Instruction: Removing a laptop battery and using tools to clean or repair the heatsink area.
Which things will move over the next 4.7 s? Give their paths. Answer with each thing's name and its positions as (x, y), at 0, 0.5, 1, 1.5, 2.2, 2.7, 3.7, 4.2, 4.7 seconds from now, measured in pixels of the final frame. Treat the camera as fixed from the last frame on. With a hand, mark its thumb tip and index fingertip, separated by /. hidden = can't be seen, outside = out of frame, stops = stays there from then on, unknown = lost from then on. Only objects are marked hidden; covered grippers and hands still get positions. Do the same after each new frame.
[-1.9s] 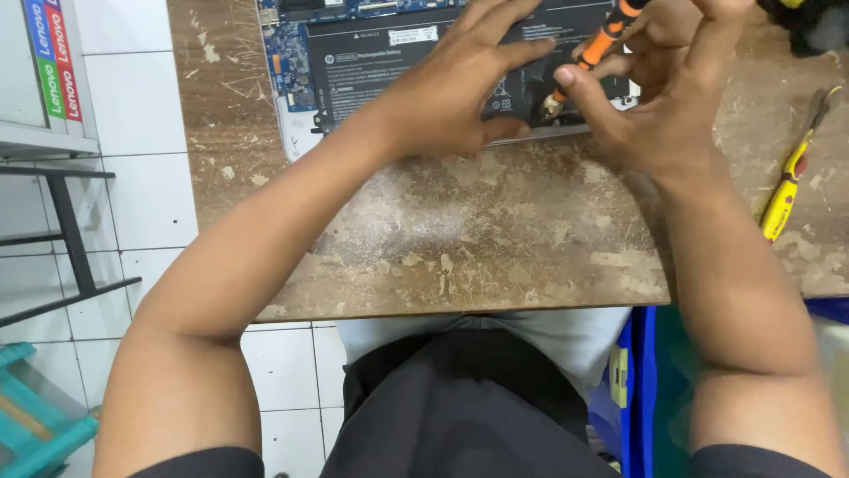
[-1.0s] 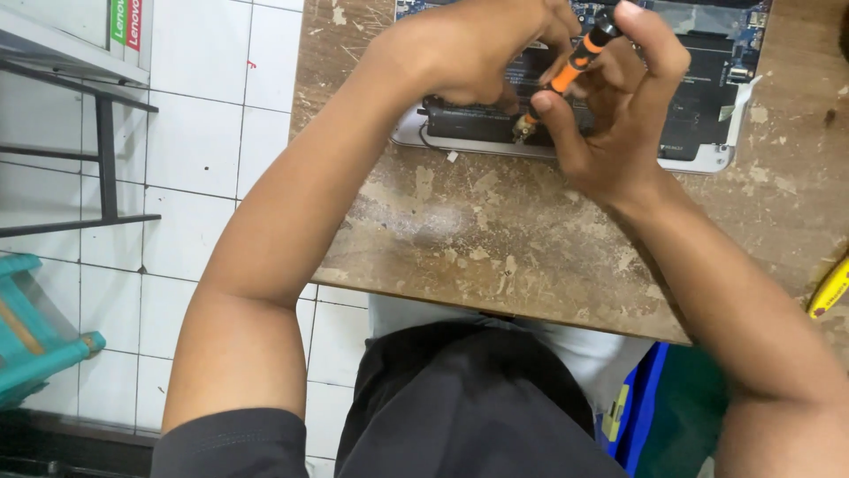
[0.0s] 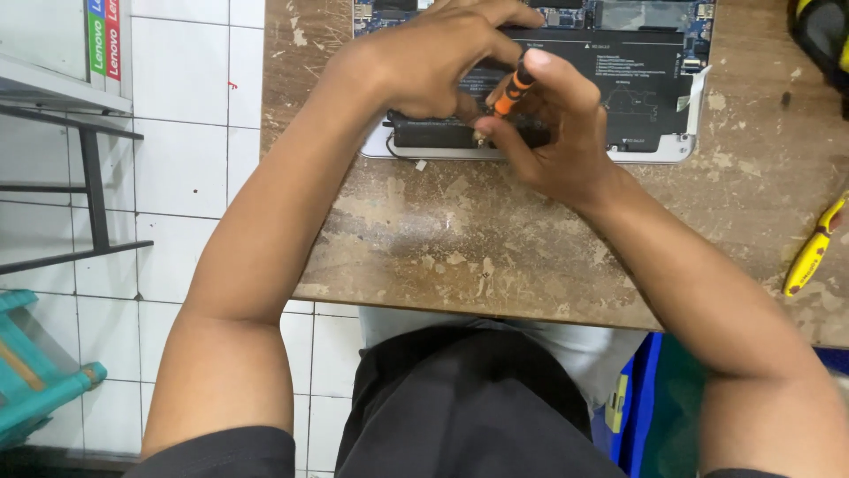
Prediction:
orange and black screwdriver: (509, 96) (536, 112) (619, 118) (627, 109) (647, 110) (643, 119) (637, 121) (632, 125) (632, 127)
opened laptop with black battery: (532, 72) (560, 77) (641, 86) (661, 96) stops
left hand: (478, 117)/(530, 85) (537, 95)/(559, 92) (618, 95)/(641, 100) (626, 100)/(660, 30) (655, 111)/(692, 68) (668, 125)/(642, 110) (661, 143)/(671, 62) (671, 149)/(669, 118) (675, 143)/(667, 119)
right hand: (481, 120)/(537, 63) (500, 144)/(561, 93) (577, 146)/(652, 99) (577, 141)/(671, 86) (584, 137)/(679, 91) (600, 146)/(666, 110) (593, 135)/(655, 88) (594, 126)/(616, 131) (579, 143)/(593, 127)

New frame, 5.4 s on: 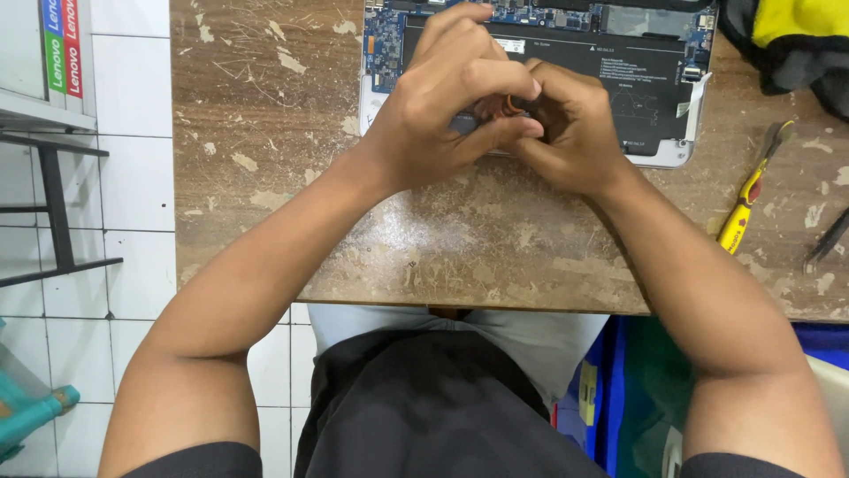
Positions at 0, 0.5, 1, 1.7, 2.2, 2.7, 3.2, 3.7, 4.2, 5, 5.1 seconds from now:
orange and black screwdriver: (512, 105) (513, 106) (516, 106) (511, 111) (514, 103) (514, 98) (523, 93) (522, 86) (508, 88) stops
left hand: (542, 123)/(532, 92) (544, 120)/(533, 93) (540, 116)/(535, 94) (536, 123)/(531, 94) (533, 119)/(540, 87) (546, 122)/(533, 83) (546, 100)/(536, 82) (520, 85)/(534, 69) (514, 91)/(520, 74) (514, 85)/(527, 71) (537, 92)/(524, 74)
right hand: (491, 115)/(504, 110) (491, 119)/(510, 110) (485, 121)/(516, 117) (511, 140)/(490, 109) (508, 125)/(500, 106) (496, 109)/(502, 104) (492, 104)/(484, 104) (501, 115)/(467, 108) (498, 114)/(467, 101) (502, 112)/(473, 100) (491, 125)/(481, 98)

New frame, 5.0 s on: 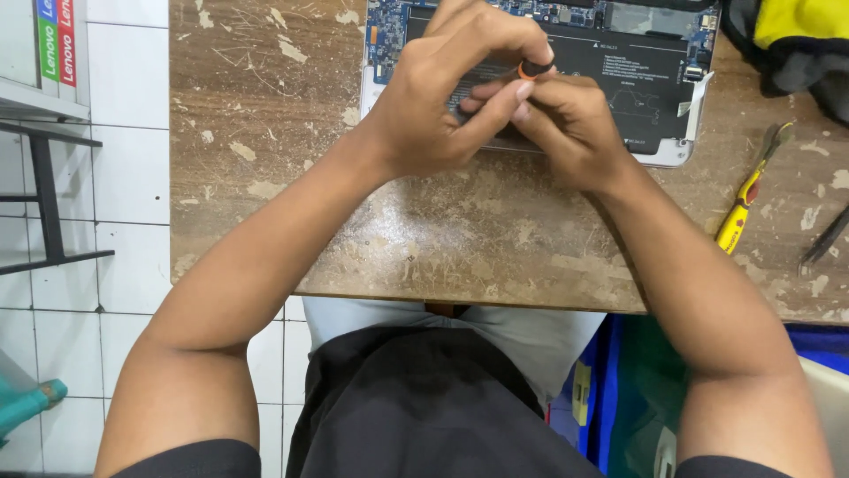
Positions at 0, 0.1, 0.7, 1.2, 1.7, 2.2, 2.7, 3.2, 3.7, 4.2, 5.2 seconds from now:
orange and black screwdriver: (523, 78) (519, 83) (521, 84) (523, 79) (520, 81) (514, 87) (515, 87) (521, 82) (520, 78) (516, 77) (509, 93)
left hand: (522, 77)/(536, 63) (545, 85)/(534, 66) (549, 91)/(540, 71) (533, 79)/(539, 58) (521, 80)/(540, 61) (542, 108)/(536, 62) (552, 102)/(540, 71) (536, 80)/(540, 64) (529, 75)/(542, 50) (521, 80)/(541, 55) (539, 109)/(535, 68)
right hand: (508, 106)/(479, 94) (496, 119)/(487, 92) (489, 120)/(483, 96) (505, 116)/(478, 84) (504, 113)/(483, 100) (505, 111)/(498, 107) (485, 110)/(498, 84) (497, 126)/(482, 101) (510, 108)/(484, 82) (502, 108)/(473, 104) (503, 99)/(507, 105)

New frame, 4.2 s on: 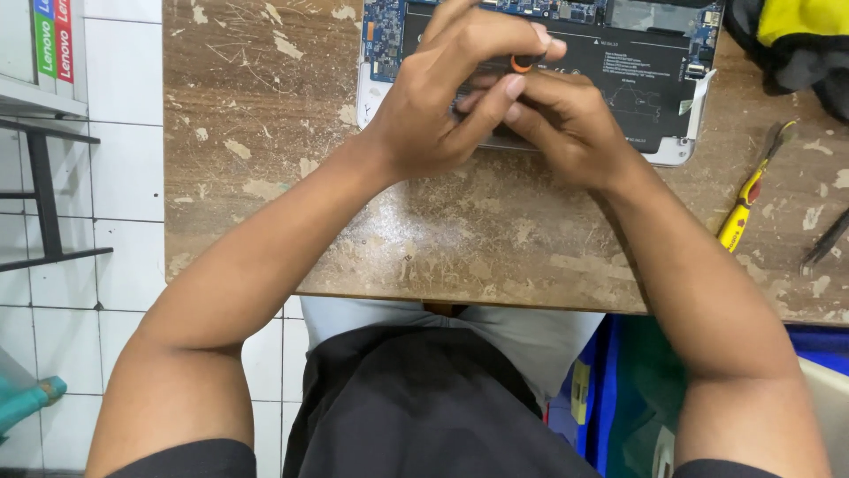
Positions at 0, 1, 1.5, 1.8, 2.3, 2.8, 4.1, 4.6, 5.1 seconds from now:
orange and black screwdriver: (515, 74) (508, 90) (512, 93) (522, 81) (523, 80) (524, 84) (514, 84) (509, 81) (504, 92)
left hand: (519, 78)/(540, 52) (537, 107)/(534, 64) (550, 120)/(534, 74) (531, 82)/(543, 68) (528, 83)/(547, 59) (525, 90)/(555, 59) (463, 98)/(532, 10) (461, 123)/(518, 60) (466, 127)/(512, 69)
right hand: (500, 106)/(471, 102) (501, 96)/(505, 103) (500, 95)/(498, 95) (504, 110)/(477, 97) (504, 106)/(482, 89) (495, 112)/(478, 102) (496, 114)/(559, 11) (494, 110)/(537, 34) (495, 115)/(523, 52)

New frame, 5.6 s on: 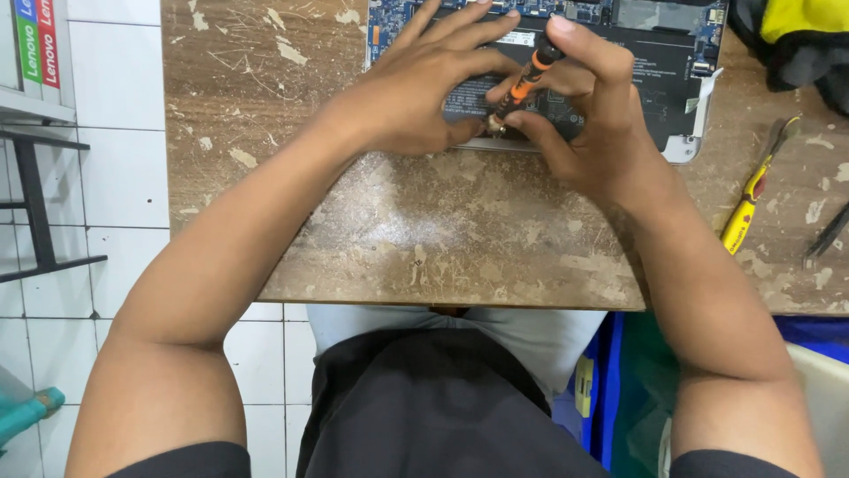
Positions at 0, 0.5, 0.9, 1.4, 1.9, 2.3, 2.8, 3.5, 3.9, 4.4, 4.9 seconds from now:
orange and black screwdriver: (524, 85) (522, 94) (516, 102) (513, 113) (509, 125) (506, 121) (505, 122) (507, 120) (509, 117) (505, 122) (510, 111)
left hand: (478, 131)/(522, 79) (474, 130)/(521, 88) (472, 129)/(521, 86) (479, 131)/(517, 113) (483, 151)/(512, 129) (489, 152)/(532, 106) (485, 153)/(520, 122) (496, 153)/(534, 104) (493, 153)/(538, 98) (485, 158)/(539, 101) (481, 153)/(525, 113)
right hand: (506, 117)/(556, 31) (506, 122)/(551, 58) (508, 126)/(537, 76) (491, 140)/(533, 90) (484, 142)/(524, 112) (484, 141)/(524, 105) (494, 138)/(519, 107) (487, 144)/(522, 105) (487, 141)/(525, 101) (496, 142)/(512, 104) (505, 137)/(527, 85)

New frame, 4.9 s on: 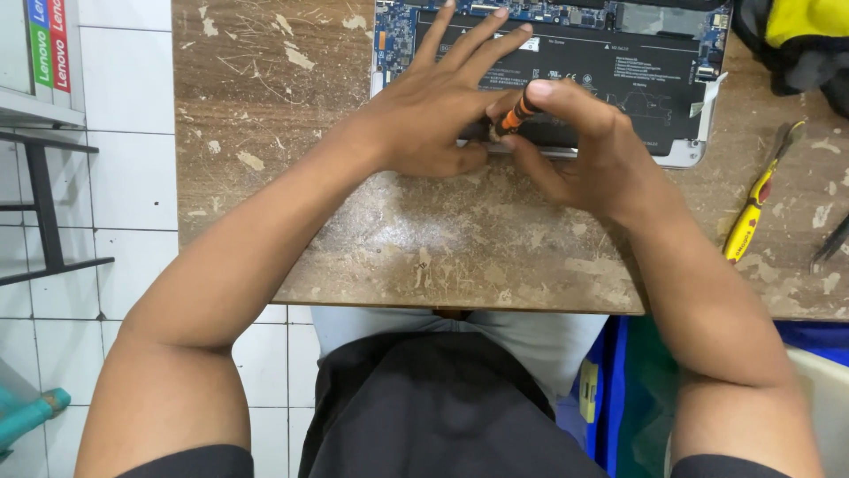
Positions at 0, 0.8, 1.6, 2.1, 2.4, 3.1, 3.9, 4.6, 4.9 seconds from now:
left hand: (485, 157)/(529, 117) (484, 156)/(543, 104) (489, 157)/(545, 106) (487, 160)/(555, 94) (484, 154)/(534, 114) (487, 155)/(524, 123) (490, 155)/(554, 95) (490, 157)/(536, 111) (487, 157)/(532, 117)
right hand: (510, 141)/(531, 89) (510, 140)/(518, 103) (497, 145)/(519, 106) (511, 143)/(515, 111) (501, 143)/(525, 91) (501, 145)/(525, 96) (509, 144)/(520, 101) (512, 140)/(519, 103) (495, 138)/(544, 96)

